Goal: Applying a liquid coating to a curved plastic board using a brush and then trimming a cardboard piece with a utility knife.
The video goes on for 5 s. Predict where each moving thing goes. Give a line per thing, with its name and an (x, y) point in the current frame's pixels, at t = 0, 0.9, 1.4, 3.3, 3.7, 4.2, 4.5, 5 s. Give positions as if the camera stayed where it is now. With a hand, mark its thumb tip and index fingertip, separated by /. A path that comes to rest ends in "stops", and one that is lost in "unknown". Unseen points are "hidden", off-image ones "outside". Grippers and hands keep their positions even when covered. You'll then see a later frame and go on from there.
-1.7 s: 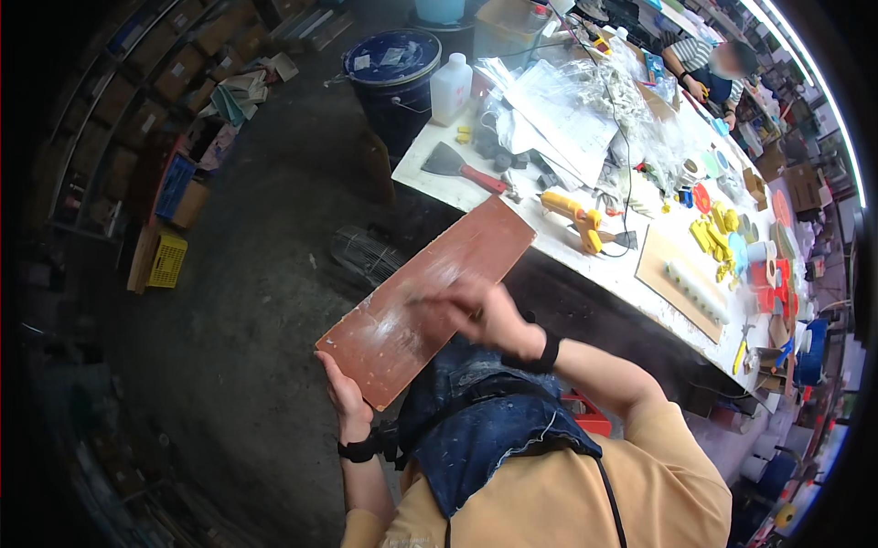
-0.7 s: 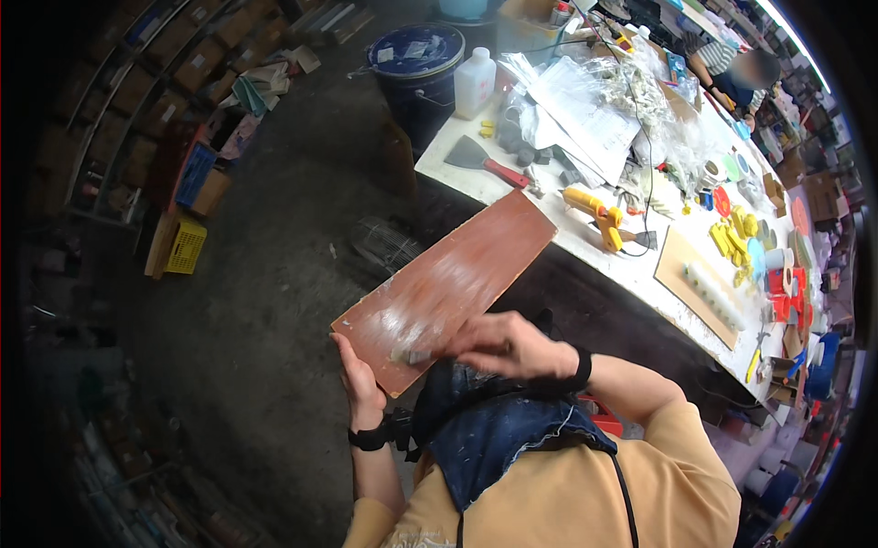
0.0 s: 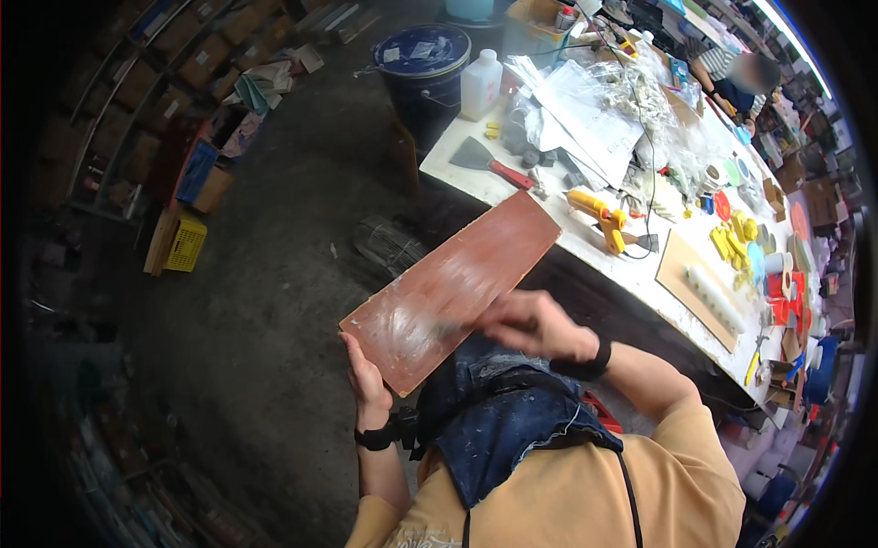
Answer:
small paintbrush: (464, 326) (468, 350) (471, 333) (427, 314) (523, 242) (478, 271) (428, 299) (440, 357)
right hand: (498, 332)/(485, 324) (503, 360)/(491, 354) (503, 340)/(492, 332) (468, 304)/(460, 295) (531, 245)/(530, 243) (502, 272)/(497, 270) (460, 307)/(454, 301) (466, 358)/(456, 354)

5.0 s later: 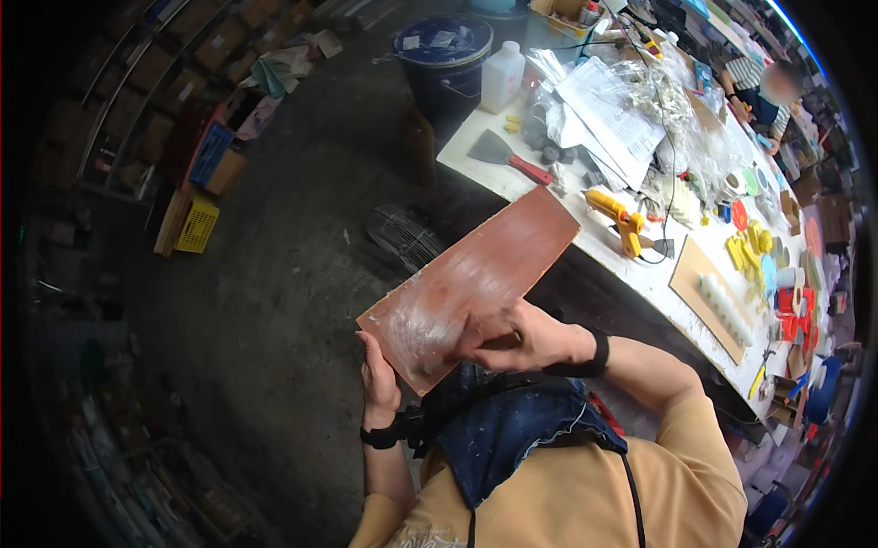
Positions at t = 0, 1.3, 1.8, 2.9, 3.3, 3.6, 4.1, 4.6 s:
reddish-brown glossy board: (468, 286) (479, 250) (524, 182) (702, 375) (717, 436) (723, 471) (762, 467) (797, 427)
small paintbrush: (447, 358) (664, 197) (758, 154) hidden hidden hidden hidden hidden
left hand: (356, 333)/(388, 313) (397, 212)/(430, 203) (477, 139)/(501, 143) (683, 217)/(676, 240) (740, 287)/(724, 301) (767, 341)/(749, 355) (793, 371)/(790, 398) (805, 362)/(805, 385)
right hand: (474, 360)/(464, 356) (677, 206)/(669, 204) (764, 154)/(758, 157) (727, 447)/(731, 430) (688, 526)/(700, 504) outside/(664, 545) outside/(684, 543) (742, 512)/(747, 501)

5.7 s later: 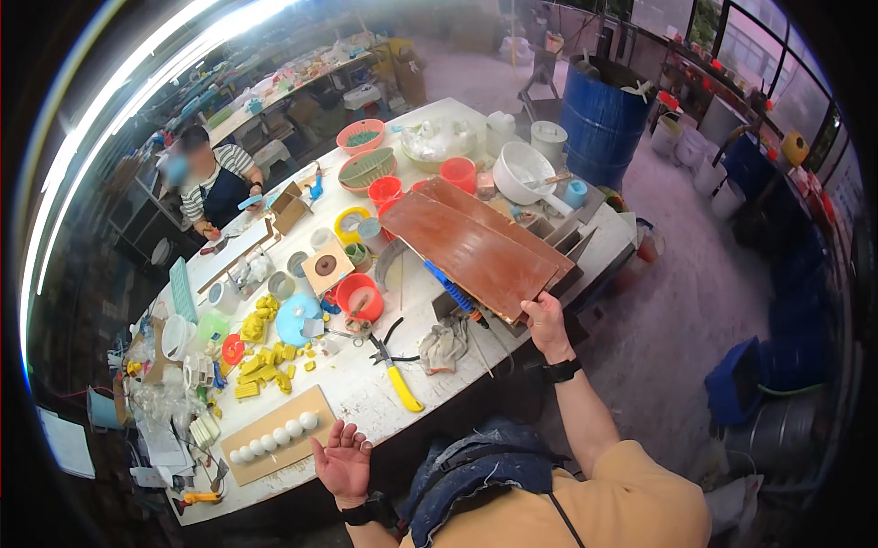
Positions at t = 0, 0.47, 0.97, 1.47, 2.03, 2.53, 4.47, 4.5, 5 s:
cardboard piece with printed number: hidden hidden hidden hidden hidden hidden (533, 180) (537, 179) (545, 222)
left hand: (310, 438)/(338, 423) (363, 430)/(387, 426) (386, 535)/(397, 533) outside (396, 547)/(408, 544) (388, 527)/(383, 516) (466, 475)/(474, 473) (461, 472)/(469, 470) (449, 398)/(452, 391)
right hand: (524, 302)/(519, 294) (502, 371)/(500, 380) (463, 405)/(475, 414) (416, 438)/(409, 431) (442, 441)/(441, 434) (462, 416)/(461, 410) (570, 178)/(565, 176) (576, 176)/(571, 173) (605, 206)/(597, 202)

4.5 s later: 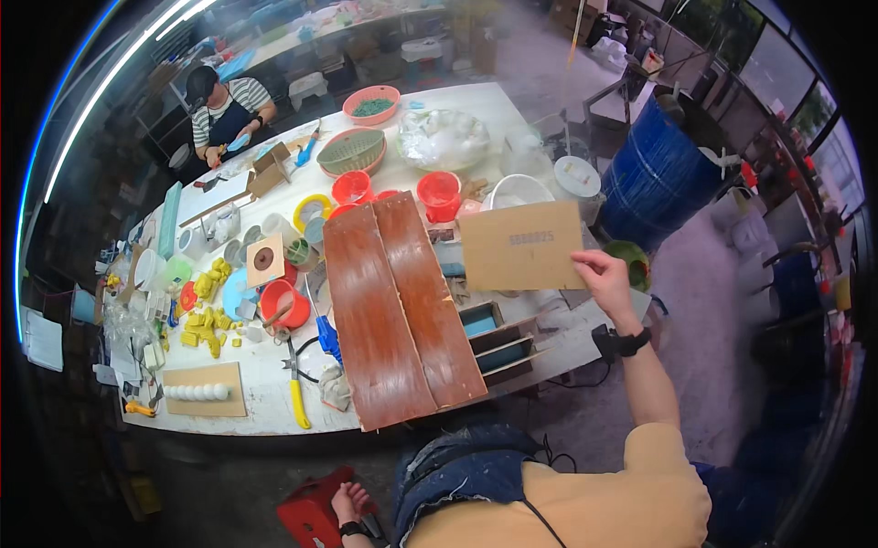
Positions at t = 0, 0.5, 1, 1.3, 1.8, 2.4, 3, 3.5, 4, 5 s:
cardboard piece with printed number: (521, 247) (488, 322) (435, 427) (387, 456) (328, 491) (269, 490) (284, 440) (297, 417) (270, 420) (294, 421)
yellow utility knife: (298, 403) (298, 403) (298, 403) (298, 403) (298, 403) (298, 401) (298, 417) (314, 418) (293, 396) (300, 405)
left hand: (339, 482)/(350, 482) (317, 442)/(328, 434) (369, 460)/(385, 452) (339, 479)/(345, 466) (312, 530)/(313, 520) (261, 524)/(262, 515) (278, 472)/(281, 464) (290, 450)/(295, 445) (254, 446)/(254, 438) (286, 436)/(289, 434)
right hand: (575, 265)/(571, 257) (576, 339)/(571, 327) (521, 425)/(514, 416) (473, 459)/(465, 455) (390, 462)/(385, 461) (317, 411)/(318, 384) (320, 411)/(312, 388) (326, 412)/(326, 402) (306, 396)/(318, 405) (306, 404)/(314, 403)

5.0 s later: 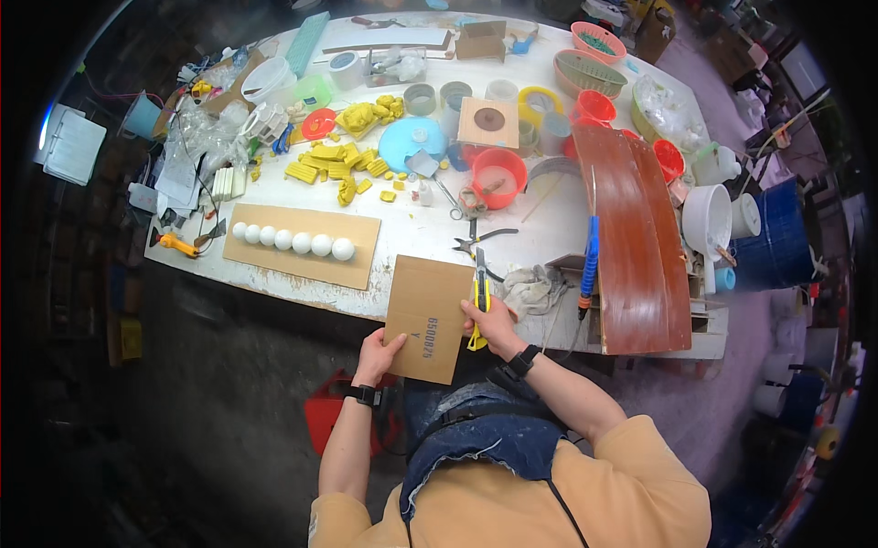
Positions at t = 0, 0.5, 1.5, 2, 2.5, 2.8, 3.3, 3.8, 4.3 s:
cardboard piece with printed number: (428, 319) (411, 303) (410, 294) stops
yellow utility knife: (480, 304) (480, 309) (417, 286) (416, 286) stops
left hand: (404, 334)/(402, 331) (419, 327)/(396, 290) (430, 329)/(403, 287) unknown
right hand: (464, 303)/(470, 305) (469, 314)/(479, 318) (423, 299)/(429, 290) (423, 300)/(430, 291) (421, 298)/(430, 291) (421, 298)/(430, 291) (426, 298)/(430, 289) (422, 297)/(428, 291) (417, 298)/(422, 290)

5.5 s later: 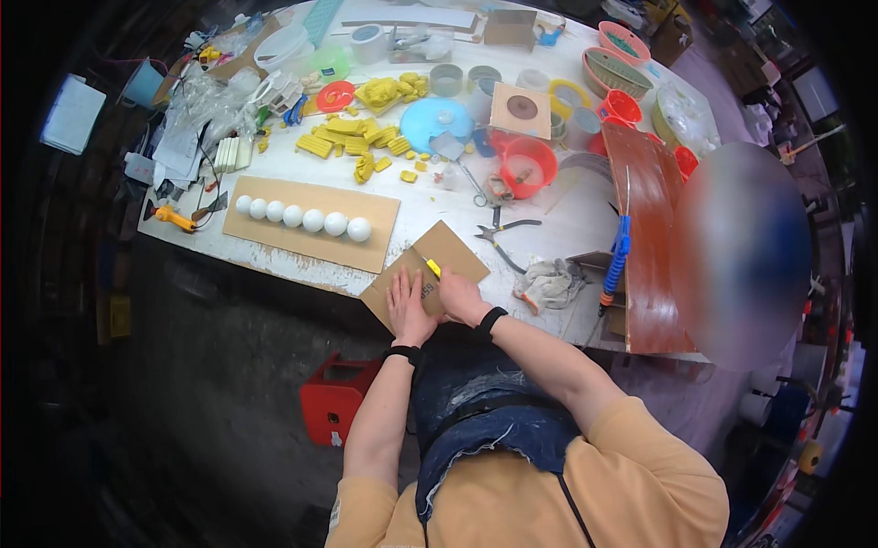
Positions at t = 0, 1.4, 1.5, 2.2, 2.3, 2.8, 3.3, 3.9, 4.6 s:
yellow utility knife: (434, 269) (440, 265) (444, 267) (502, 288) (508, 290) (539, 316) (539, 330) (494, 344) (510, 377)
right hand: (437, 284)/(446, 276) (439, 281)/(450, 276) (440, 281)/(452, 276) (501, 295)/(505, 301) (505, 296)/(509, 302) (527, 320)/(535, 323) (533, 336)/(544, 339) (491, 357)/(504, 357) (502, 387)/(511, 388)

